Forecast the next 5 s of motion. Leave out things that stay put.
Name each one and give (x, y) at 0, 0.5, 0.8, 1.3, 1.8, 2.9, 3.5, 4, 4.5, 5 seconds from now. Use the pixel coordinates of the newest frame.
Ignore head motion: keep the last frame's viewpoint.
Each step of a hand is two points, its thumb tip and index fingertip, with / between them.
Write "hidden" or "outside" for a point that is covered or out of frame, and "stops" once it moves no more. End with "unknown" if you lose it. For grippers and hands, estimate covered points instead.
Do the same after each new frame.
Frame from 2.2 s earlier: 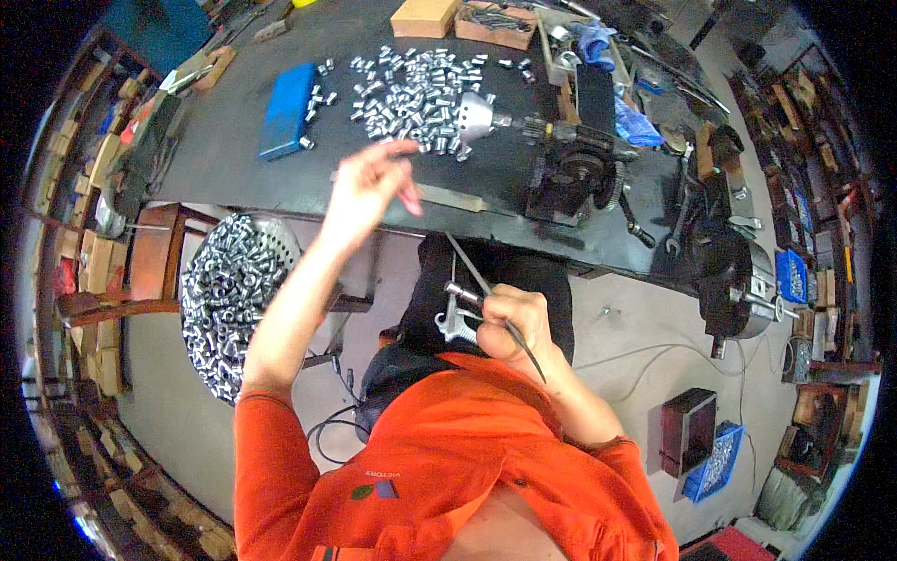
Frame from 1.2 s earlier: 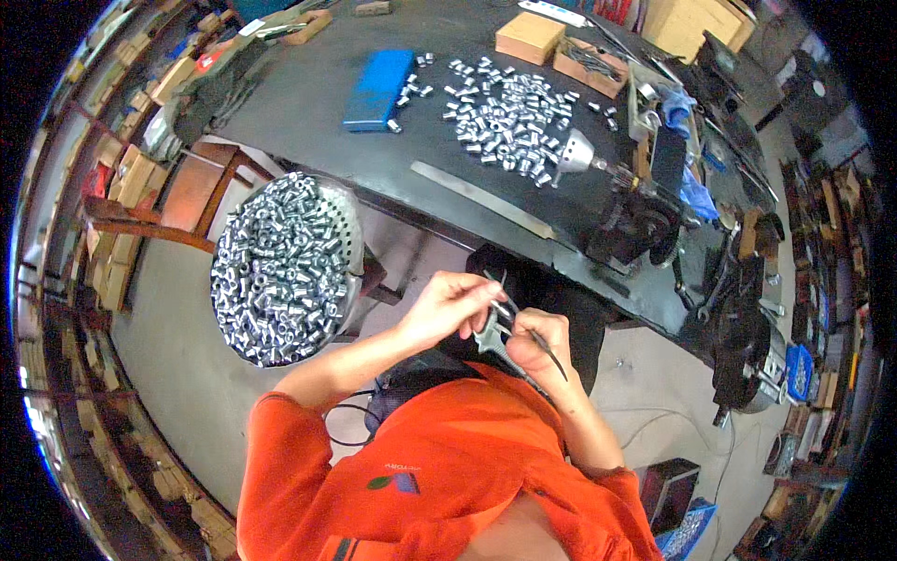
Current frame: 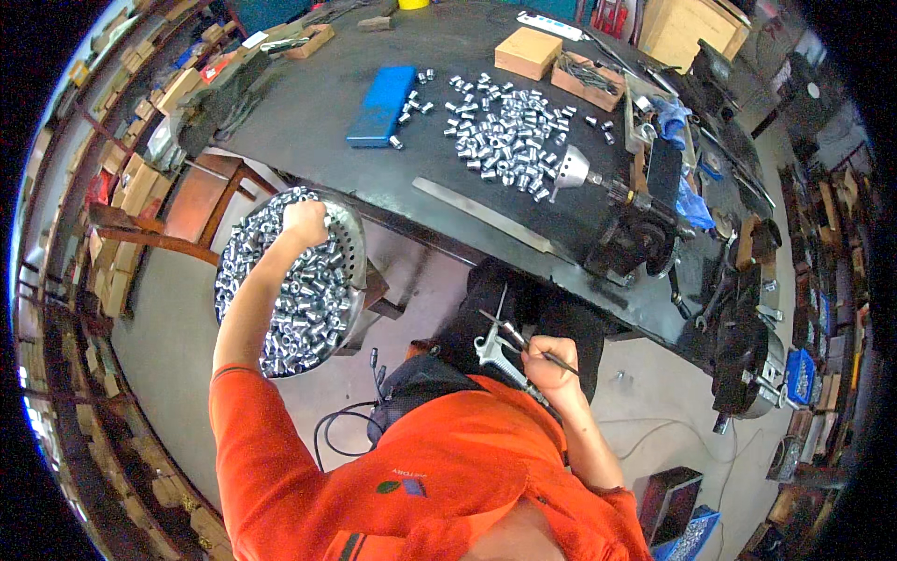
thin round metal file: (534, 346) (524, 355) (541, 351) (566, 367) (568, 370) (557, 375) (532, 381) (536, 376) (556, 363) (543, 378)
cylindrical metal plug gauge: (516, 337) (498, 343) (521, 336) (546, 348) (548, 351) (537, 357) (510, 361) (513, 356) (541, 350) (527, 380)
small silver metal fitting: hidden (440, 298) hidden hidden hidden hidden (488, 340) (496, 341) (474, 315) (468, 315)
left hand: (318, 229)/(315, 220) (417, 286)/(432, 279) (488, 318)/(490, 313) (476, 371)/(485, 366) (478, 371)/(489, 369) (479, 372)/(475, 367) (483, 335)/(489, 328) (505, 337)/(501, 342) (482, 328)/(483, 316) (465, 322)/(470, 306)
right hand: (527, 360)/(539, 367) (510, 371)/(529, 372) (531, 361)/(541, 369) (552, 375)/(563, 383) (553, 378)/(564, 384) (543, 382)/(553, 386) (520, 392)/(535, 392) (528, 383)/(538, 385) (553, 368)/(559, 377) (543, 396)/(561, 400)

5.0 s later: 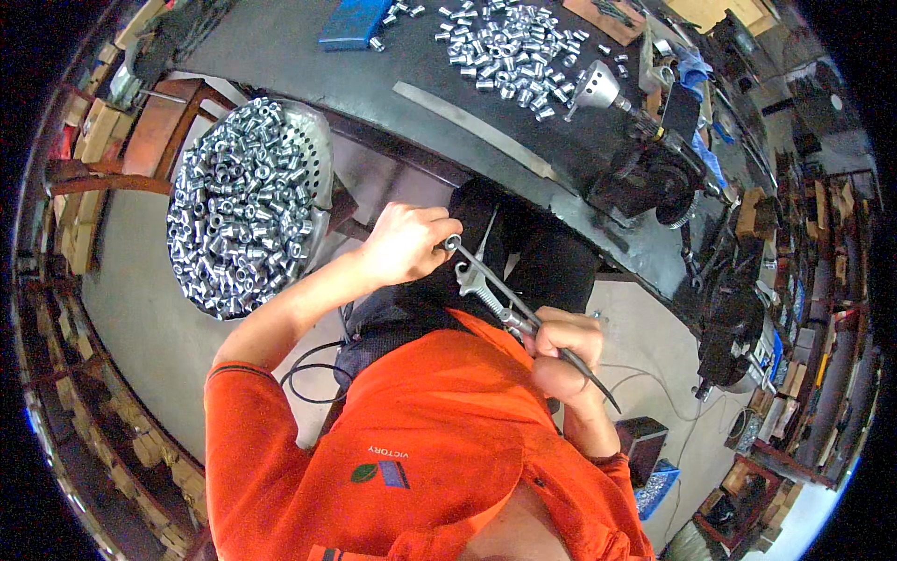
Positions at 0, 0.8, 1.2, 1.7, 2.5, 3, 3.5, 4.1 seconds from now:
thin round metal file: (540, 325) (571, 299) (554, 307) (553, 306) (521, 316) (512, 318) (544, 332) (504, 312)
cylindrical metal plug gauge: (521, 327) (554, 286) (536, 293) (533, 290) (488, 295) (483, 291) (512, 319) (465, 279)
small silver metal fitting: (451, 243) (518, 88) hidden hidden hidden hidden hidden hidden
small silver metal fitting: hidden hidden hidden hidden (450, 271) (464, 274) (437, 235) (465, 242)
left hand: (447, 251)/(454, 231) (510, 97)/(518, 75) (319, 105)/(330, 86) (288, 152)/(289, 145) (448, 250)/(456, 274) (465, 285)/(473, 271) (442, 244)/(450, 228) (461, 248)/(473, 228)
right hand: (539, 347)/(560, 354) (557, 314)/(573, 326) (544, 318)/(560, 326) (541, 319)/(557, 325) (499, 336)/(522, 332) (491, 331)/(506, 325) (523, 359)/(551, 351) (482, 317)/(501, 312)

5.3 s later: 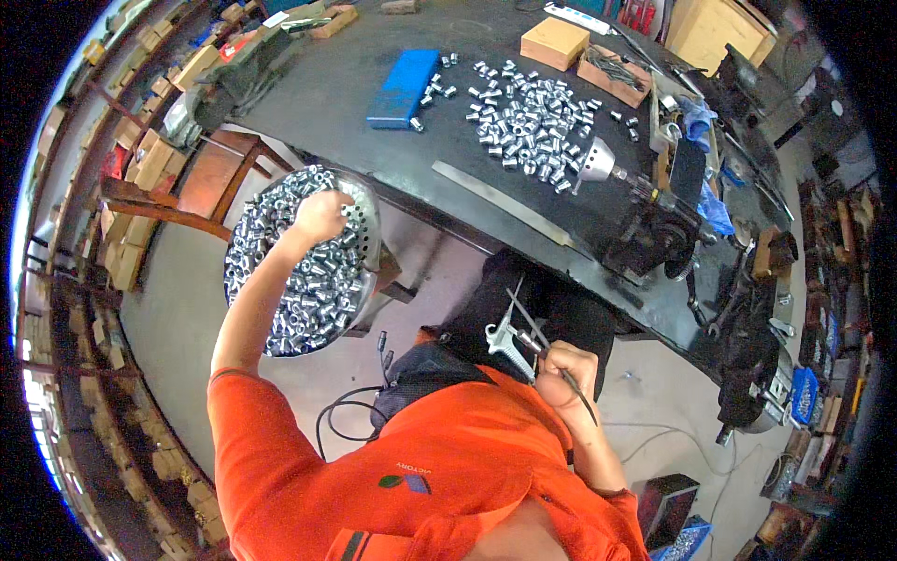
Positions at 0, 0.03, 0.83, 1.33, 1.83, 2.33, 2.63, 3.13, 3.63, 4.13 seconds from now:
thin round metal file: (554, 359) (554, 360) (539, 361) (540, 360) (535, 359) (543, 384) (529, 367) (569, 361) (556, 360) (557, 363)
cylindrical metal plug gauge: (533, 345) (532, 344) (515, 352) (514, 343) (513, 342) (515, 373) (495, 340) (547, 346) (535, 346) (534, 346)
small silver metal fitting: hidden hidden (410, 249) (486, 315) (496, 322) (476, 291) (490, 307) (532, 182) hidden hidden
left hand: (339, 218)/(347, 207) (341, 222)/(350, 212) (411, 247)/(417, 242) (488, 296)/(492, 321) (498, 332)/(505, 323) (473, 298)/(485, 281) (488, 315)/(499, 295) (532, 190)/(536, 173) (371, 183)/(382, 171) (337, 221)/(339, 215)
right hand: (543, 370)/(558, 372) (544, 371)/(558, 373) (527, 380)/(546, 380) (522, 378)/(540, 374) (516, 373)/(534, 371) (527, 411)/(553, 403) (511, 377)/(530, 372) (554, 376)/(571, 384) (547, 369)/(563, 379) (548, 370)/(566, 379)

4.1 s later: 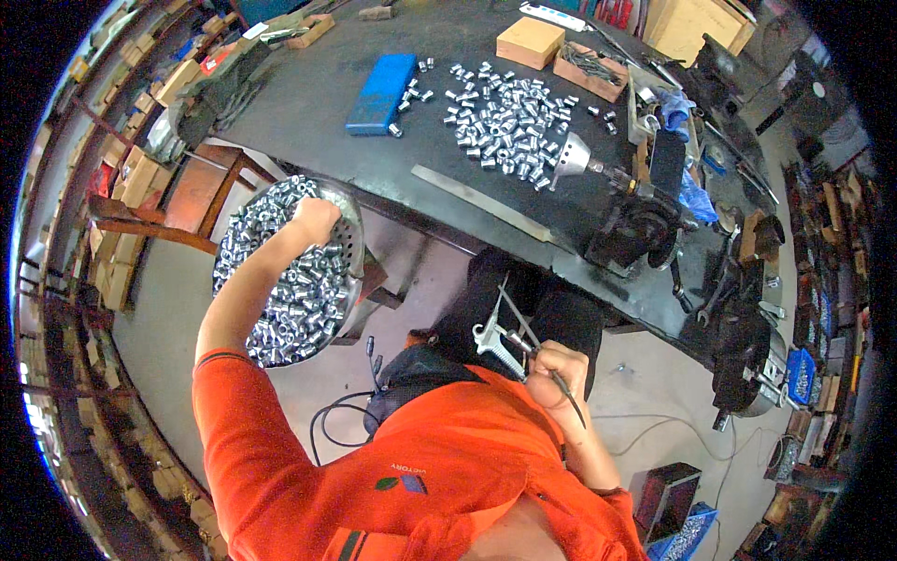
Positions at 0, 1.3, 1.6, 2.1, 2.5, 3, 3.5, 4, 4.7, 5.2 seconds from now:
thin round metal file: (545, 359) (519, 351) (532, 349) (531, 379) (509, 353) (556, 355) (547, 356) (549, 362) (530, 358) (516, 352)
cylindrical metal plug gauge: (521, 344) (492, 336) (508, 333) (499, 370) (472, 330) (532, 341) (527, 343) (524, 346) (501, 343) (490, 337)
small silver metal fitting: hidden (472, 319) (471, 301) (452, 287) (476, 306) (508, 171) hidden hidden hidden hidden
left hand: (322, 230)/(325, 224) (471, 336)/(478, 312) (473, 316)/(477, 301) (450, 295)/(458, 277) (470, 318)/(482, 295) (505, 181)/(508, 162) (338, 190)/(348, 175) (328, 222)/(325, 220) (457, 298)/(473, 320) (471, 333)/(476, 320)
right hand: (537, 366)/(555, 375) (500, 368)/(515, 365) (512, 367)/(531, 362) (513, 408)/(541, 398) (492, 368)/(509, 359) (543, 370)/(560, 376) (536, 370)/(551, 374) (537, 370)/(551, 375) (510, 378)/(533, 373) (497, 372)/(512, 366)

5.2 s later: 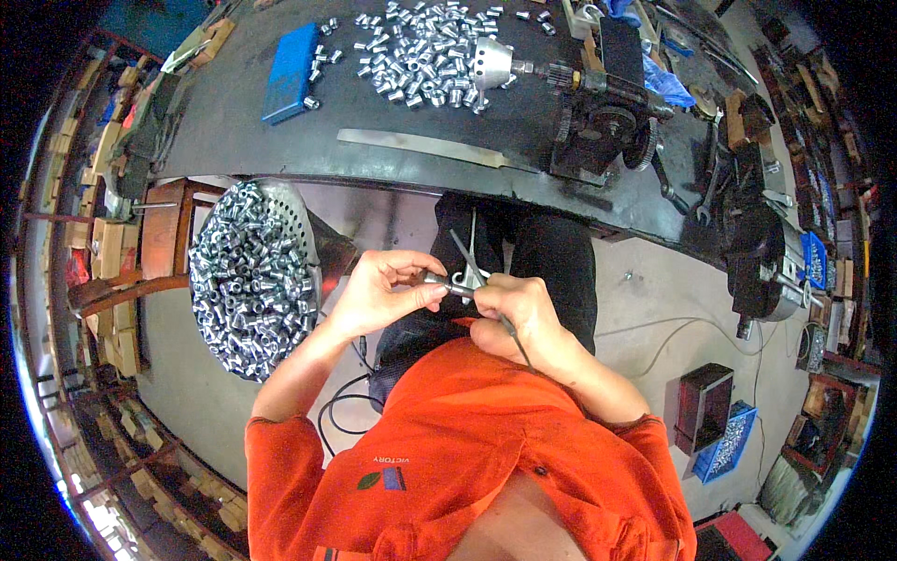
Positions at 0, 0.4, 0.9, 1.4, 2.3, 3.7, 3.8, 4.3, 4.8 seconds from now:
thin round metal file: (495, 300) (527, 304) (500, 329) (483, 306) (524, 271) (528, 285) (529, 286) (503, 310) (488, 308)
cylindrical metal plug gauge: (461, 290) (492, 299) (458, 327) (435, 288) (504, 261) (502, 272) (502, 273) (461, 298) (450, 296)
small silver metal fitting: (435, 279) (410, 260) (407, 254) (439, 263) hidden hidden hidden hidden hidden
small silver metal fitting: hidden hidden hidden hidden hidden hidden (276, 214) (415, 289) (424, 290)
left hand: (439, 292)/(442, 276) (421, 270)/(423, 249) (410, 260)/(411, 241) (439, 271)/(441, 249) (494, 251)/(500, 254) (274, 230)/(276, 223) (277, 220)/(277, 211) (405, 261)/(424, 287) (426, 276)/(428, 280)
right hand: (480, 327)/(494, 317) (513, 332)/(536, 323) (487, 366)/(516, 346) (469, 319)/(487, 310) (503, 283)/(526, 285) (522, 297)/(536, 302) (519, 299)/(535, 303) (488, 330)/(513, 321) (475, 333)/(490, 322)

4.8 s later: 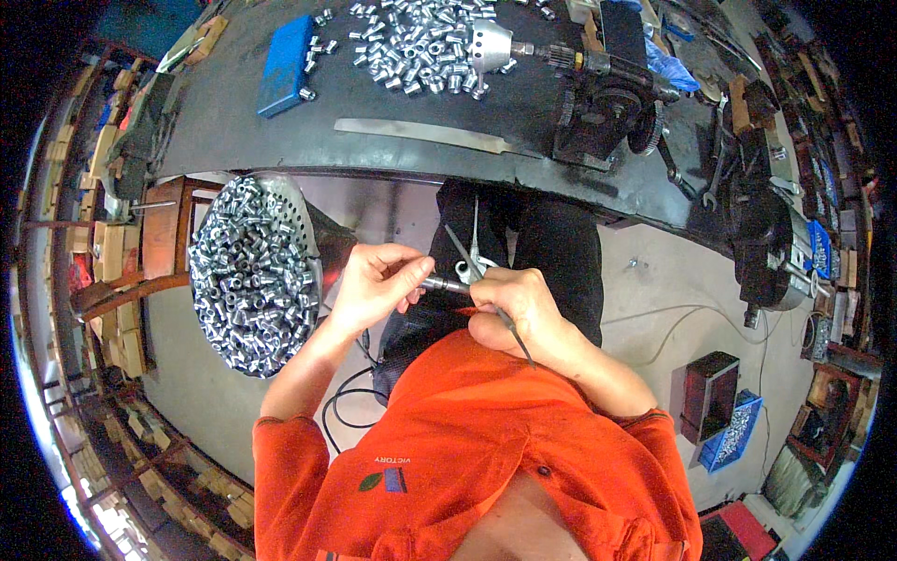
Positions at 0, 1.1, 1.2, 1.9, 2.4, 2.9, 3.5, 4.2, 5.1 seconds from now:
thin round metal file: (492, 297) (508, 329) (505, 318) (542, 294) (530, 296) (534, 298) (508, 299) (498, 301) (527, 319)
cylindrical metal plug gauge: (453, 286) (461, 327) (455, 313) (505, 282) (498, 287) (500, 287) (472, 295) (466, 292) (487, 311)
small silver metal fitting: (426, 280) (412, 254) (415, 255) (423, 89) hidden hidden hidden hidden hidden
small silver metal fitting: hidden hidden hidden hidden hidden hidden (369, 255) (441, 282) (411, 255)
left hand: (427, 266)/(430, 271) (413, 261)/(415, 240) (418, 263)/(419, 241) (426, 98)/(424, 76) (287, 160)/(293, 148) (296, 221)/(288, 225) (356, 242)/(366, 233) (443, 285)/(444, 274) (419, 261)/(421, 240)
right hand: (479, 324)/(494, 312) (496, 366)/(525, 346) (487, 351)/(513, 333) (528, 317)/(549, 318) (526, 308)/(545, 313) (527, 311)/(544, 315) (503, 326)/(519, 318) (486, 326)/(500, 315) (512, 349)/(539, 334)

